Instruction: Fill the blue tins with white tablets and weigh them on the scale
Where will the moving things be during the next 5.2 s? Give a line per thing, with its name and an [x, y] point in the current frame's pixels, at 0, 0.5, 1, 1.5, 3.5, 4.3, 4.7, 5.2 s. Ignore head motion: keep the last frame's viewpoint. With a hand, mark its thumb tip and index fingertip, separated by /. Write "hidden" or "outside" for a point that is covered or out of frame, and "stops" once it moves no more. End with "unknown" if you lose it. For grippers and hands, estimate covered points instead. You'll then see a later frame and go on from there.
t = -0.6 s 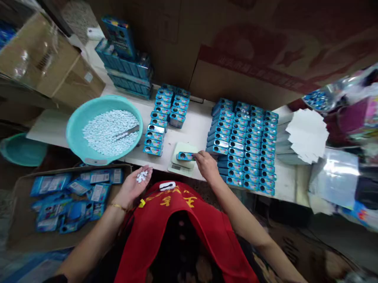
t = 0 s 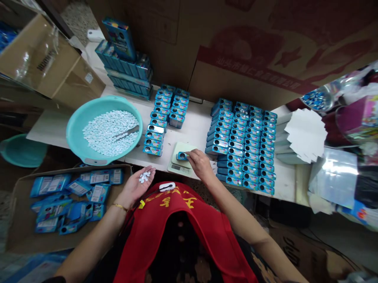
handful of white tablets: [144, 177] [155, 182] [156, 186] [149, 177] [146, 185] [163, 168] [151, 173] [145, 176]
left hand: [146, 170]/[149, 166] [160, 175]/[161, 177] [161, 178]/[163, 178] [153, 167]/[155, 170] [150, 172]/[158, 169] [166, 161]/[171, 160] [154, 166]/[159, 163] [147, 170]/[152, 163]
right hand: [187, 158]/[184, 154] [161, 186]/[156, 188] [161, 182]/[156, 183] [190, 153]/[188, 144] [152, 182]/[150, 182] [183, 156]/[179, 155] [202, 152]/[198, 150] [197, 158]/[198, 148]

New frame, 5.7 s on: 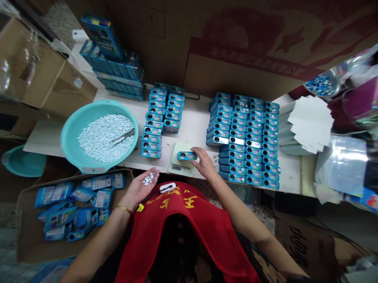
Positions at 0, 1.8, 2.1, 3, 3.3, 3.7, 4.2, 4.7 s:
handful of white tablets: [148, 179] hidden hidden [161, 184] [167, 190] [181, 188] [184, 176] [152, 188]
blue tin: [187, 156] [171, 132] stops
blue tin: [220, 141] [220, 141] [221, 141] [207, 156] stops
left hand: [150, 174]/[154, 168] [184, 161]/[185, 161] [189, 162]/[188, 160] [166, 174]/[169, 177] [172, 182]/[176, 182] [185, 179]/[187, 178] [185, 168]/[189, 167] [151, 180]/[155, 176]
right hand: [192, 160]/[190, 150] [224, 155]/[220, 149] [222, 143]/[218, 143] [167, 188]/[164, 184] [172, 188]/[170, 186] [187, 186]/[184, 186] [210, 157]/[205, 154] [208, 162]/[207, 150]

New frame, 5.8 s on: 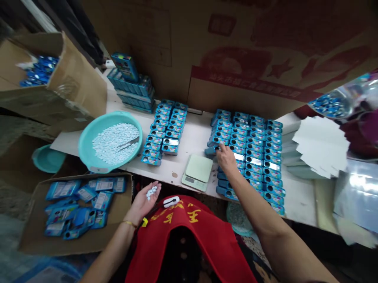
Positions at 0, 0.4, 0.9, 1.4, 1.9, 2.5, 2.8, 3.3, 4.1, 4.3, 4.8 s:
handful of white tablets: [152, 192] [156, 190] [157, 191] [158, 190] [169, 184] [175, 177] [177, 177] [180, 179] [171, 178] [169, 184] [161, 193]
blue tin: [213, 150] [199, 167] [201, 169] [200, 169] [201, 169] [190, 175] [192, 177] [197, 176] [201, 168] stops
left hand: [151, 185]/[154, 182] [158, 184]/[161, 180] [159, 184]/[163, 181] [160, 184]/[165, 180] [171, 177]/[174, 176] [177, 169]/[179, 168] [178, 170]/[182, 169] [182, 171]/[185, 170] [174, 173]/[176, 170] [171, 180]/[174, 174] [164, 188]/[166, 182]
right hand: [217, 153]/[214, 154] [201, 172]/[196, 170] [212, 172]/[210, 162] [205, 173]/[202, 161] [207, 174]/[207, 162] [198, 181]/[193, 170] [200, 183]/[194, 173] [202, 183]/[196, 174] [205, 173]/[205, 165] [208, 175]/[211, 164] [228, 174]/[226, 170]

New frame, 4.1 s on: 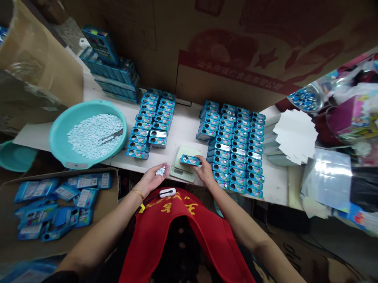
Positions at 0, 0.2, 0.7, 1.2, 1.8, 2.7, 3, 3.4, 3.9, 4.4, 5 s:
handful of white tablets: [160, 171] [158, 177] [149, 186] [149, 183] [133, 188] [151, 180] hidden hidden hidden [158, 174] [166, 169]
blue tin: [190, 160] [191, 161] [191, 161] [190, 161] [157, 148] stops
blue tin: [207, 132] [207, 132] [207, 132] [207, 132] [207, 132] [188, 159] [189, 158] [189, 158] [189, 158] [184, 159] [177, 167]
left hand: [163, 166]/[165, 163] [160, 173]/[162, 167] [153, 181]/[155, 175] [154, 175]/[156, 172] [138, 180]/[140, 176] [154, 177]/[156, 172] [157, 186]/[160, 176] [157, 189]/[159, 182] [160, 188]/[163, 183] [160, 168]/[163, 165] [166, 162]/[169, 162]
right hand: [194, 165]/[194, 158] [197, 167]/[200, 156] [216, 165]/[214, 161] [196, 167]/[196, 156] [185, 141]/[184, 137] [175, 170]/[172, 165] unknown

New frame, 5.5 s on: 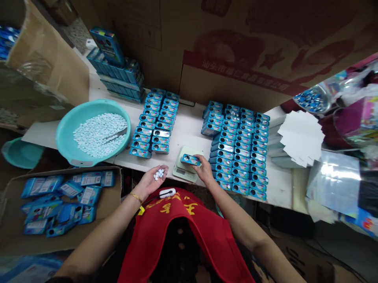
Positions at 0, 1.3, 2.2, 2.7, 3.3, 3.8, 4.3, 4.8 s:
handful of white tablets: [159, 174] [139, 187] [143, 185] [151, 183] [147, 184] [167, 183] [168, 173] [137, 184]
blue tin: [191, 160] [180, 159] [158, 154] stops
blue tin: [213, 127] [213, 127] [203, 138] [192, 159] [193, 160] [193, 160] [192, 159] [187, 107]
left hand: [161, 167]/[164, 166] [143, 180]/[146, 176] [147, 177]/[150, 173] [153, 178]/[156, 173] [149, 179]/[153, 173] [175, 177]/[178, 171] [173, 169]/[176, 164] [142, 179]/[141, 172]
right hand: [192, 164]/[193, 156] [182, 164]/[181, 155] [208, 141]/[205, 140] [198, 164]/[198, 156] [200, 164]/[202, 154] [177, 178]/[172, 171] [193, 162]/[191, 154] [189, 109]/[190, 103]

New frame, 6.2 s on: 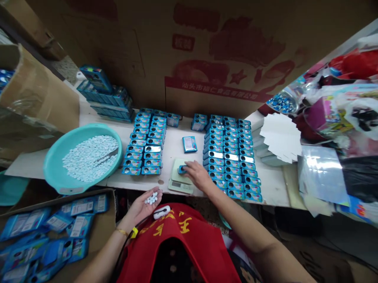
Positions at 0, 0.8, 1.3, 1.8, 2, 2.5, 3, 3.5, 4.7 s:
handful of white tablets: [152, 198] [153, 208] [158, 197] [158, 199] [153, 197] [159, 199] [156, 208] [161, 205] [154, 208]
left hand: [153, 193]/[157, 187] [156, 201]/[158, 198] [159, 191]/[165, 187] [159, 191]/[164, 187] [156, 192]/[158, 188] [160, 189]/[164, 190] [161, 197]/[161, 199] [163, 194]/[170, 194] [157, 196]/[160, 196]
right hand: [185, 174]/[183, 169] [160, 206]/[158, 206] [177, 181]/[174, 180] [174, 182]/[168, 179] [178, 183]/[173, 180] [167, 199]/[163, 193] [164, 211]/[158, 209] [185, 171]/[180, 170] [159, 209]/[156, 209]

